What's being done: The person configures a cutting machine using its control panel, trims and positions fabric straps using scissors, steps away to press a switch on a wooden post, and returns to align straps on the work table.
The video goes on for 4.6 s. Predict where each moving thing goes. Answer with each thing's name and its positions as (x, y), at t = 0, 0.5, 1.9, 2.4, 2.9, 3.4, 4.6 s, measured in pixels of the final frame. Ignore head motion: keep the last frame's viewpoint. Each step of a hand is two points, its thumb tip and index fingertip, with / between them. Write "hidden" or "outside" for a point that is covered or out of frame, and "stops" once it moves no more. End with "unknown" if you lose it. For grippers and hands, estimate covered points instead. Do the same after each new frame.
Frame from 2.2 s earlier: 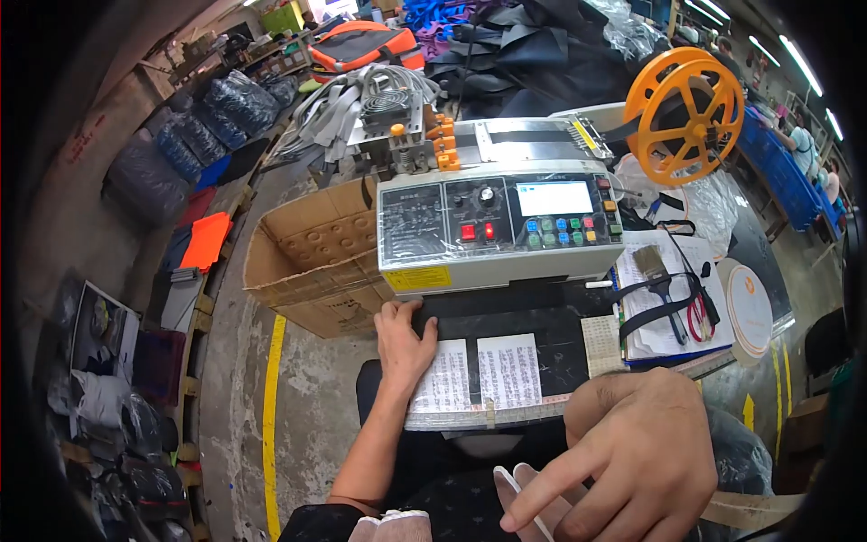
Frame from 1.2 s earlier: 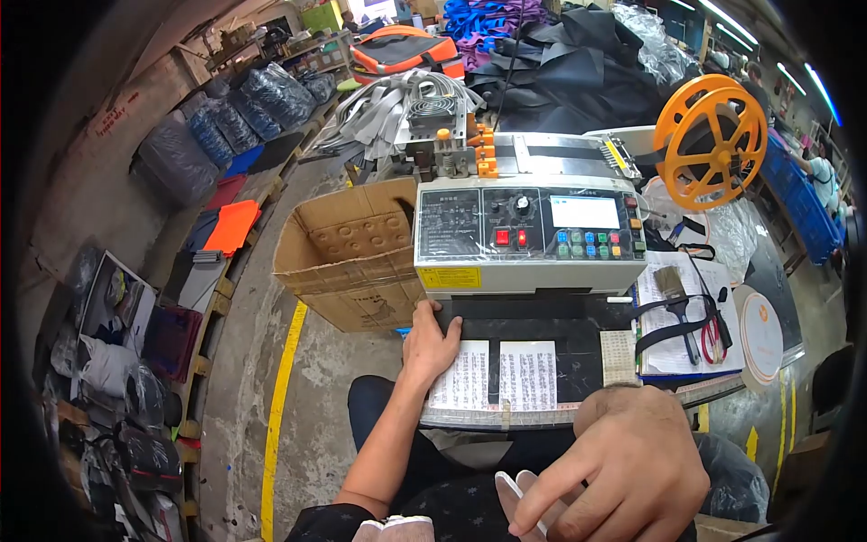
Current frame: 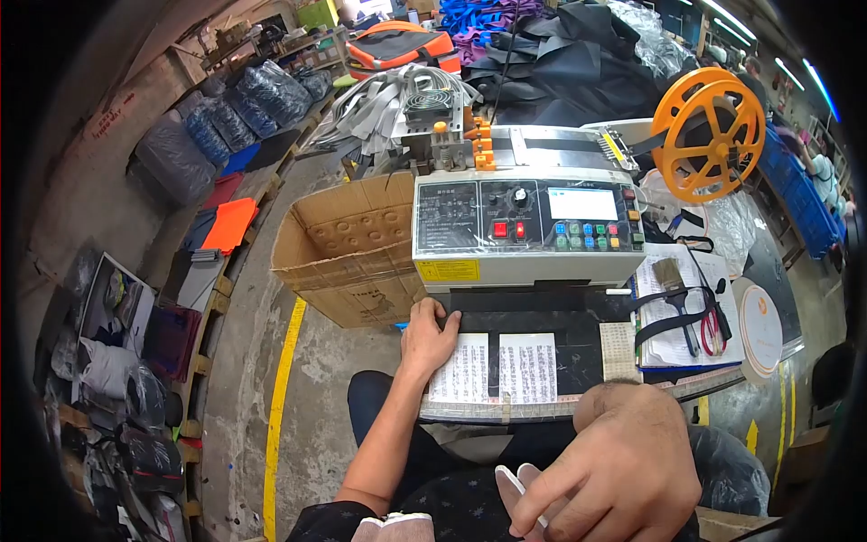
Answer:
right hand: outside outside outside outside outside/(617, 537) outside outside/(586, 538)

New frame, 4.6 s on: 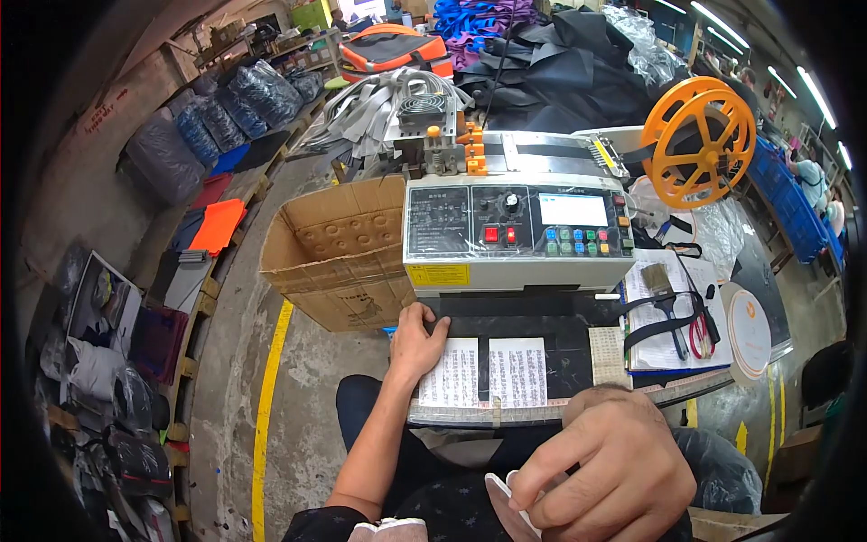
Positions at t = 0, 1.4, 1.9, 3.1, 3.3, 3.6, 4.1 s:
red-handled scissors: (700, 331) (700, 331) (700, 331) (683, 321) (681, 320) stops
black-handled screwdriver: (707, 317) (707, 317) (707, 315) (686, 318) (687, 313) (675, 308) (676, 313)
black webbing strap: (672, 324) (672, 324) (672, 324) (669, 275) (668, 273) stops
left hand: (445, 320)/(428, 321) (471, 335)/(466, 319) (481, 347)/(470, 317) stops
right hand: outside/(587, 537) (633, 503)/(627, 484) (702, 330)/(717, 319) (681, 336)/(696, 324) (663, 326)/(694, 315) (662, 338)/(687, 308) (660, 360)/(692, 334)

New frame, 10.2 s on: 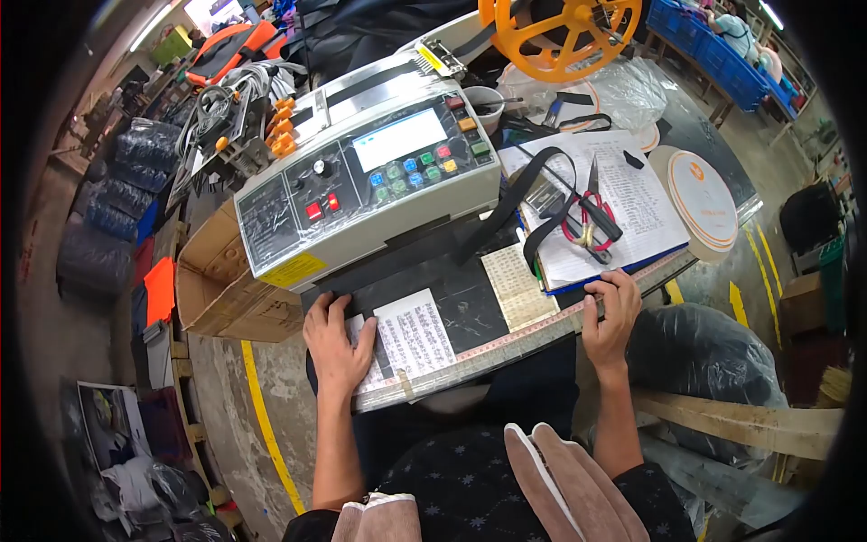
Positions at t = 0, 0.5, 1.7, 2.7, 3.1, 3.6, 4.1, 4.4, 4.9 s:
right hand: (590, 300)/(592, 288) (591, 300)/(592, 288) (511, 339)/(517, 322) stops

